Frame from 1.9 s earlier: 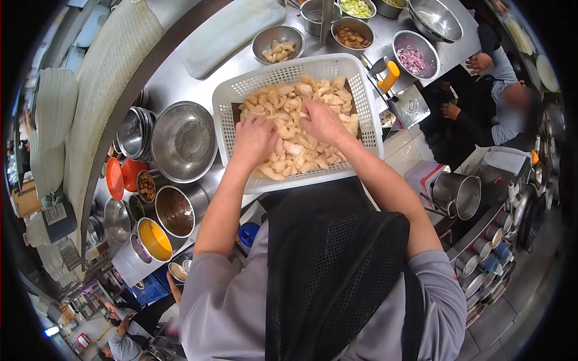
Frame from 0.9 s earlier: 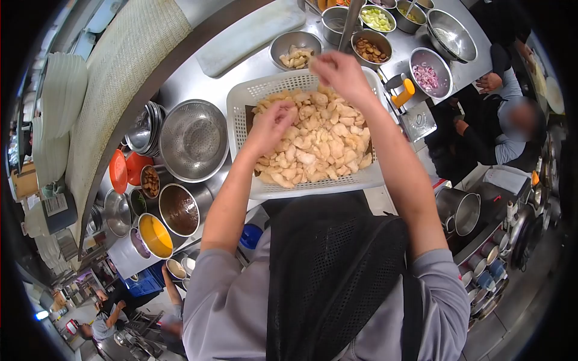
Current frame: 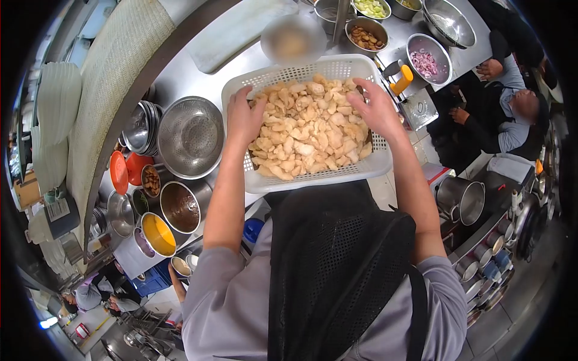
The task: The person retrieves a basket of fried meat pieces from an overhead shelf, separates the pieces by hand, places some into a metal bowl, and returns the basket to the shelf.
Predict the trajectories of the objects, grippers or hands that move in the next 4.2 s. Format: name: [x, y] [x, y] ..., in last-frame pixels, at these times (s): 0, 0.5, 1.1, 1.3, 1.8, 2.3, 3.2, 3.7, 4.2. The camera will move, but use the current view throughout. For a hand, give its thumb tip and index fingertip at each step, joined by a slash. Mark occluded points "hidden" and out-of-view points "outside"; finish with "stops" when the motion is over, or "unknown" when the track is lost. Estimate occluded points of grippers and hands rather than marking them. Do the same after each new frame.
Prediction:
left hand: [263, 100]/[248, 87] [274, 101]/[249, 92] [275, 97]/[264, 91] [275, 90]/[269, 91] [287, 77]/[293, 85] [301, 143]/[301, 125] [317, 127]/[317, 105] [270, 114]/[271, 100] [289, 171]/[288, 142]
right hand: [349, 95]/[357, 81] [324, 87]/[343, 76] [325, 85]/[343, 78] [318, 84]/[337, 80] [313, 80]/[323, 81] [320, 140]/[315, 121] [361, 131]/[350, 123] [346, 127]/[343, 110] [362, 130]/[357, 109]

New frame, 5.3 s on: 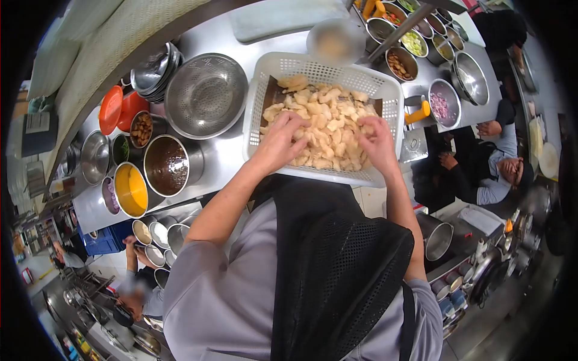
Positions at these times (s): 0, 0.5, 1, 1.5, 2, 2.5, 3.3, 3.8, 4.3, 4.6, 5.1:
handful of fried meat pieces: hidden hidden [394, 134] [403, 150] hidden hidden [342, 120] [324, 148] [347, 137] [363, 129] [377, 128]
fried meat piece: [294, 82] [294, 82] [294, 82] [294, 82] [277, 81] [255, 80] hidden hidden hidden hidden hidden
left hand: [304, 140]/[308, 125] [294, 138]/[300, 119] [344, 151]/[355, 141] [338, 117]/[346, 109] [302, 87]/[303, 75] [255, 70]/[265, 66] [271, 151]/[271, 150] [277, 161]/[276, 151] [302, 150]/[308, 140] [304, 152]/[307, 135] [294, 150]/[289, 135]
right hand: [360, 136]/[362, 120] [369, 155]/[373, 138] [391, 140]/[392, 118] [392, 145]/[395, 136] [356, 107]/[350, 95] [345, 125]/[340, 114] [332, 121]/[335, 113] [323, 151]/[324, 142] [324, 141]/[324, 131] [359, 120]/[352, 108] [375, 119]/[369, 107]

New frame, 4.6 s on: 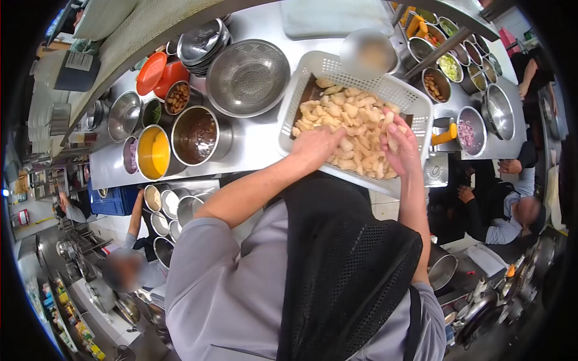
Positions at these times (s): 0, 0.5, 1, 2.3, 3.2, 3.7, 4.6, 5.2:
white plastic basket of fried meat: [354, 123] [354, 123] [354, 123] [354, 123] [354, 123] [354, 123] [371, 120] [369, 119]
handful of fried meat pieces: [392, 135] [405, 138] [427, 132] [375, 137] [425, 147] [430, 142] [430, 112] [422, 118]
left hand: [332, 148]/[338, 133] [323, 143]/[322, 129] [340, 144]/[330, 139] [387, 136]/[387, 113] [412, 128]/[411, 120] [406, 151]/[420, 138] [406, 121]/[410, 109] [395, 121]/[398, 107]
right hand: [390, 125]/[385, 115] [404, 129]/[401, 117] [421, 123]/[420, 115] [375, 124]/[373, 113] [427, 146]/[424, 132] [435, 145]/[433, 129] [425, 114]/[423, 99] [411, 117]/[419, 110]

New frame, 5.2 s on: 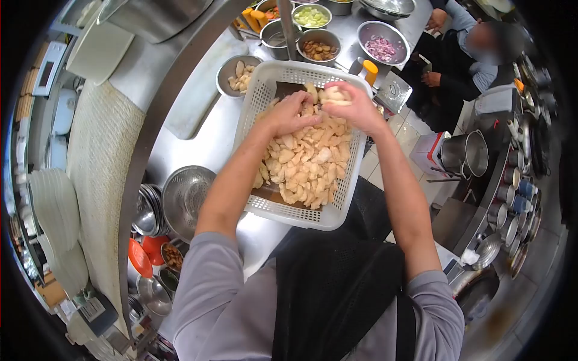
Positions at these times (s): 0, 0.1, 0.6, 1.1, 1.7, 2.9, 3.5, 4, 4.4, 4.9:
handful of fried meat pieces: [335, 96] [327, 99] [316, 144] [338, 159] [364, 135] [308, 140] [298, 103] [301, 105] [309, 106] [309, 106]
left hand: [319, 121]/[311, 103] [323, 127]/[314, 104] [305, 193]/[304, 161] [332, 115]/[323, 98] [338, 123]/[335, 105] [298, 132]/[295, 127] [299, 127]/[294, 123] [284, 114]/[280, 95] [282, 131]/[278, 119] [275, 131]/[268, 119]
right hand: [325, 108]/[325, 91] [320, 111]/[322, 94] [311, 161]/[305, 142] [331, 176]/[324, 153] [355, 146]/[351, 120] [310, 154]/[303, 135] [298, 116]/[292, 97] [302, 117]/[297, 88] [323, 132]/[323, 129] [322, 154]/[319, 148]

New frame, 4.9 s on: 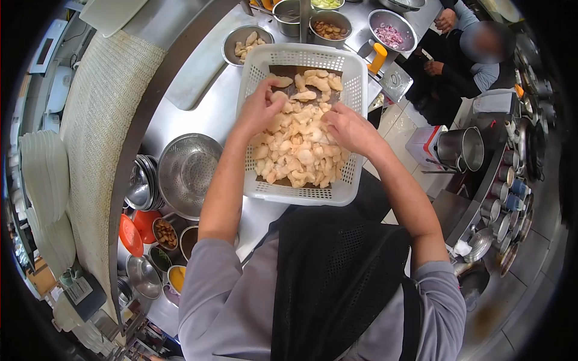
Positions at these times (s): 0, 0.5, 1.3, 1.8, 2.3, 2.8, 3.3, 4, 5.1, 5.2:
white plastic basket of fried meat: [303, 125] [303, 125] [303, 125] [301, 122] [302, 122] [301, 121] [295, 117] [319, 129] [487, 92] [511, 109]
small metal bowl: [247, 45] [247, 45] [247, 45] [242, 42] [258, 47] [244, 52] [219, 86] [232, 79] stops
left hand: [285, 100]/[278, 88] [274, 123]/[272, 114] [229, 83]/[222, 79] [232, 57]/[227, 54] [237, 69]/[231, 69] [235, 78]/[217, 74] [217, 97]/[215, 99] [291, 193]/[280, 196] [437, 92]/[437, 37] [467, 70]/[466, 16]
right hand: [331, 126]/[328, 121] [345, 104]/[339, 92] [354, 133]/[358, 119] [352, 151]/[355, 139] [349, 148]/[350, 135] [356, 145]/[354, 137] [359, 80]/[359, 56] [394, 114]/[388, 105] [558, 194]/[561, 157] unknown

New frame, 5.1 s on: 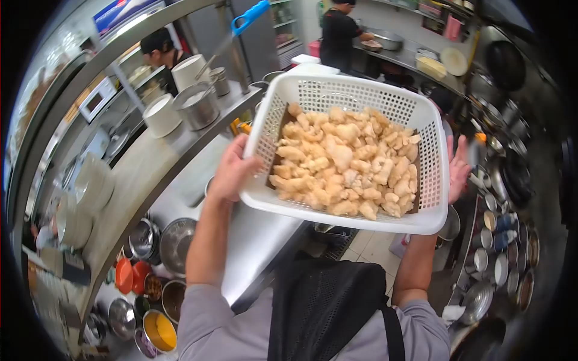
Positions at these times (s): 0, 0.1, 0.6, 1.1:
white plastic basket of fried meat: [346, 152] [352, 148] [348, 61] outside
left hand: [260, 162]/[262, 140] [255, 147]/[260, 125] outside [242, 122]/[237, 106]
right hand: [473, 168]/[458, 139] [494, 179]/[461, 146] unknown

